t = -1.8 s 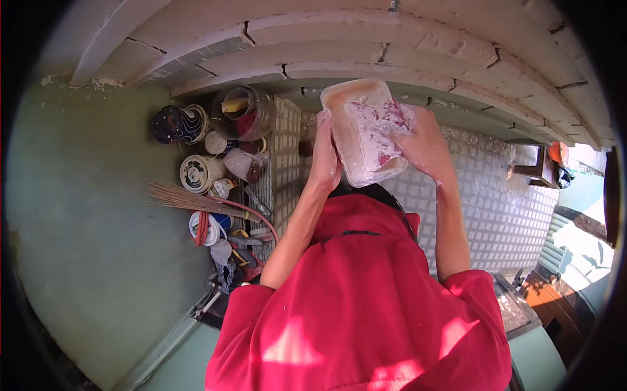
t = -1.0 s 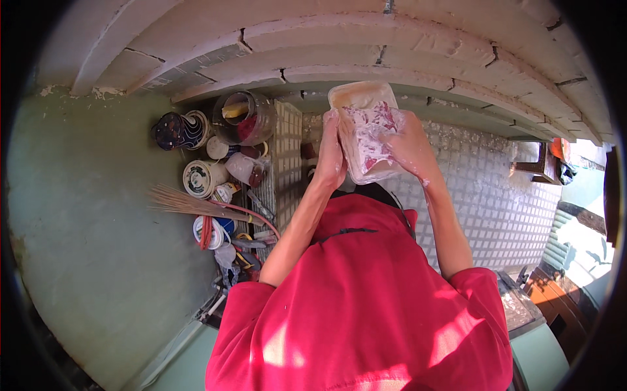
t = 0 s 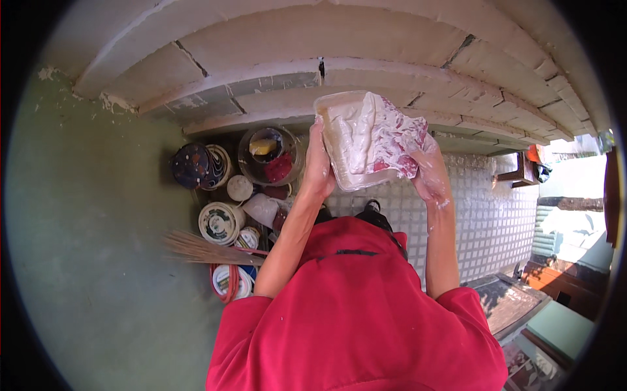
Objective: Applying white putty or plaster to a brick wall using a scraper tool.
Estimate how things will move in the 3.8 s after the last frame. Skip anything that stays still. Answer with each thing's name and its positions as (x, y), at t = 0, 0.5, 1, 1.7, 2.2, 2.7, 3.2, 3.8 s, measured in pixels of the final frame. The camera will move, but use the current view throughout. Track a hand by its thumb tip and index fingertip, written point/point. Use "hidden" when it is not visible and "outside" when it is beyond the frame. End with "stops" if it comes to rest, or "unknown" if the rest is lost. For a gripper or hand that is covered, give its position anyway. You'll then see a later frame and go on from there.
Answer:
rectangular plastic tub of white putty: (353, 140) (372, 106) (374, 107) (339, 137) (336, 139) (325, 145) (311, 151) (297, 158)
putty-covered red scraper: (393, 137) (443, 69) (533, 2) hidden hidden hidden hidden hidden
left hand: (318, 120)/(346, 115) (331, 75)/(363, 72) (331, 81)/(361, 77) (301, 119)/(323, 109) (297, 125)/(319, 114) (288, 133)/(311, 120) (271, 141)/(295, 126) (259, 148)/(282, 132)
right hand: (402, 144)/(397, 127) (458, 91)/(458, 70) (529, 8)/(529, 1) unknown

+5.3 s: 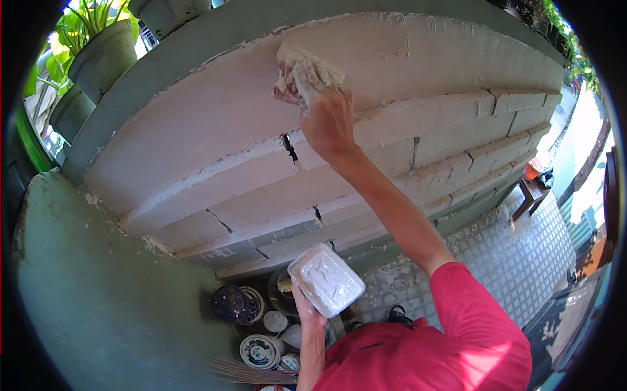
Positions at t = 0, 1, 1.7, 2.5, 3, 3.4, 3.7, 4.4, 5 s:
rectangular plastic tub of white putty: (326, 280) hidden (317, 285) (330, 273) (334, 272) (340, 271) (336, 275) (322, 283) (310, 286)
putty-covered red scraper: (304, 76) (299, 112) (390, 99) (426, 93) (398, 68) (381, 75) (370, 88) (340, 75) (305, 100)
right hand: (312, 108)/(304, 77) (312, 127)/(292, 109) (404, 92)/(402, 87) (437, 98)/(425, 90) (413, 63)/(418, 62) (405, 73)/(403, 72) (393, 75)/(390, 75) (355, 76)/(357, 73) (323, 89)/(328, 87)

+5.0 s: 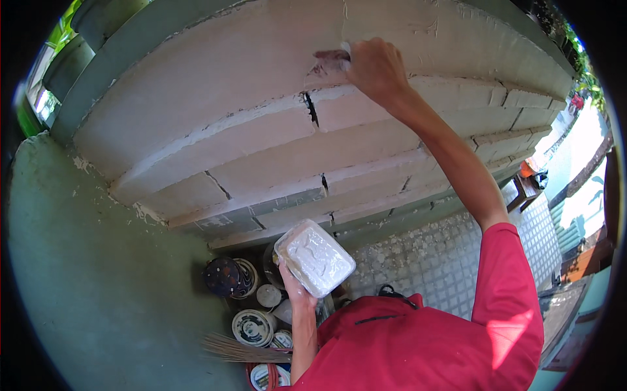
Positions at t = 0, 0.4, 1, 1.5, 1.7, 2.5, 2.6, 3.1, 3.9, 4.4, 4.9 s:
rectangular plastic tub of white putty: (315, 258) (311, 261) (305, 267) (302, 272) (301, 271) (316, 267) (316, 268) (313, 267) (333, 255) (329, 262) (329, 263)
putty-covered red scraper: (329, 61) (301, 65) (256, 67) (252, 41) (275, 27) (260, 48) (274, 38) (422, 88) (365, 41) (370, 57) (387, 69)
left hand: (280, 257)/(296, 243) (278, 259)/(293, 245) (271, 267)/(286, 252) (268, 272)/(284, 255) (267, 273)/(282, 256) (281, 269)/(297, 250) (281, 270)/(296, 252) (281, 264)/(296, 247) (300, 253)/(316, 237) (296, 261)/(311, 244) unknown
right hand: (350, 52)/(355, 51) (326, 53)/(327, 52) (270, 62)/(277, 56) (253, 40)/(274, 29) (282, 24)/(292, 14) (284, 46)/(274, 34) (291, 39)/(282, 28) (436, 91)/(454, 76) (371, 69)/(366, 56) (376, 84)/(370, 61) (399, 84)/(386, 73)

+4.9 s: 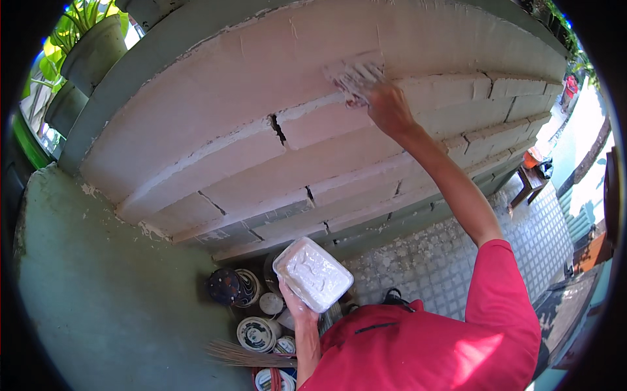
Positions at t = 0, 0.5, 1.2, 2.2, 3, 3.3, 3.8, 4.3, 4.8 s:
rectangular plastic tub of white putty: (316, 271) (317, 272) (313, 285) (316, 279) (311, 286) (304, 283) (295, 292) (292, 296) (293, 289)
putty-covered red scraper: (356, 76) (347, 76) (320, 47) (317, 81) (398, 30) (259, 65) (311, 33) (417, 49) (256, 101)
right hand: (370, 90)/(355, 81) (358, 87)/(350, 80) (341, 74)/(337, 73) (327, 94)/(324, 89) (382, 57)/(383, 53) (270, 87)/(266, 75) (309, 62)/(309, 59) (402, 68)/(405, 69) (269, 121)/(263, 110)

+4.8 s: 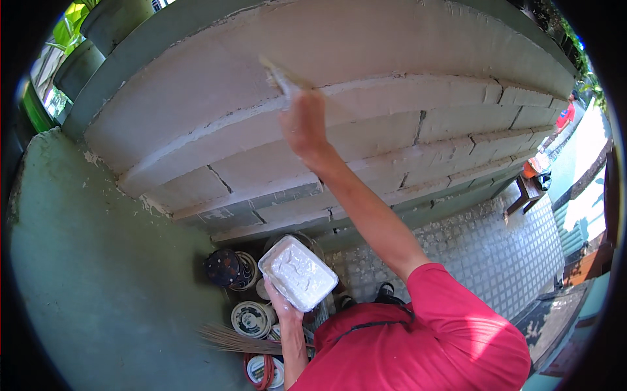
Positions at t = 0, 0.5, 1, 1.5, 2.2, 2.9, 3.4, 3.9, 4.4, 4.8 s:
rectangular plastic tub of white putty: (298, 274) (291, 279) (297, 278) (294, 281) (294, 288) (297, 289) (295, 286) stops
putty-covered red scraper: (282, 78) (264, 79) (280, 55) (280, 52) (277, 93) (306, 23) (372, 47) (233, 72) (302, 29) (211, 78)
left hand: (265, 274)/(280, 257) (259, 281)/(274, 264) (264, 279)/(280, 262) (260, 283)/(277, 265) (261, 290)/(277, 273) (265, 291)/(281, 275) (264, 287)/(280, 271) (263, 284)/(278, 268) (262, 284)/(277, 268) (260, 290)/(274, 272)
right hand: (293, 99)/(289, 88) (269, 98)/(264, 77) (283, 77)/(284, 74) (295, 74)/(295, 75) (287, 107)/(291, 109) (323, 54)/(321, 55) (366, 62)/(356, 44) (241, 91)/(232, 78) (306, 60)/(306, 45) (232, 92)/(222, 81)

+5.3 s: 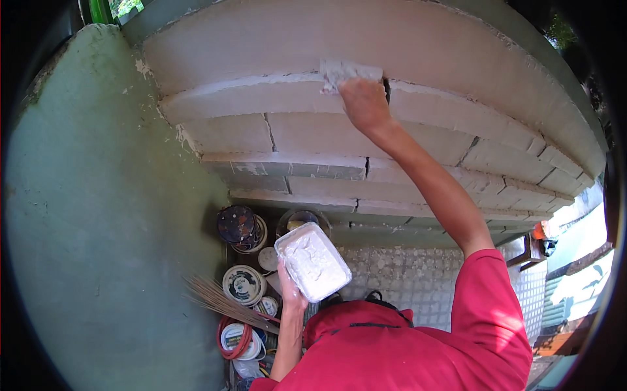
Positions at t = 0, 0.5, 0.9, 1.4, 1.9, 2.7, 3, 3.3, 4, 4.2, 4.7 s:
rectangular plastic tub of white putty: (313, 262) (308, 266) (311, 264) (300, 259) (297, 259) (308, 258) (306, 258) (302, 259) (290, 273) stops
putty-covered red scraper: (345, 74) (353, 79) (329, 12) (345, 34) (369, 39) (399, 36) (471, 49) (407, 17) (305, 12) (302, 1) (299, 6)
left hand: (278, 258)/(300, 244) (274, 261)/(295, 247) (277, 259)/(297, 245) (267, 256)/(284, 243) (265, 254)/(284, 241) (274, 252)/(294, 239) (273, 251)/(292, 239) (268, 254)/(287, 241) (254, 273)/(272, 257) (255, 273)/(271, 257) (253, 278)/(269, 261)
right hand: (352, 91)/(348, 90) (363, 98)/(362, 95) (338, 33)/(335, 32) (342, 56)/(339, 44) (377, 55)/(370, 44) (407, 58)/(400, 52) (465, 61)/(463, 51) (400, 41)/(402, 33) (310, 34)/(310, 32) (302, 21)/(302, 22) (291, 30)/(295, 24)

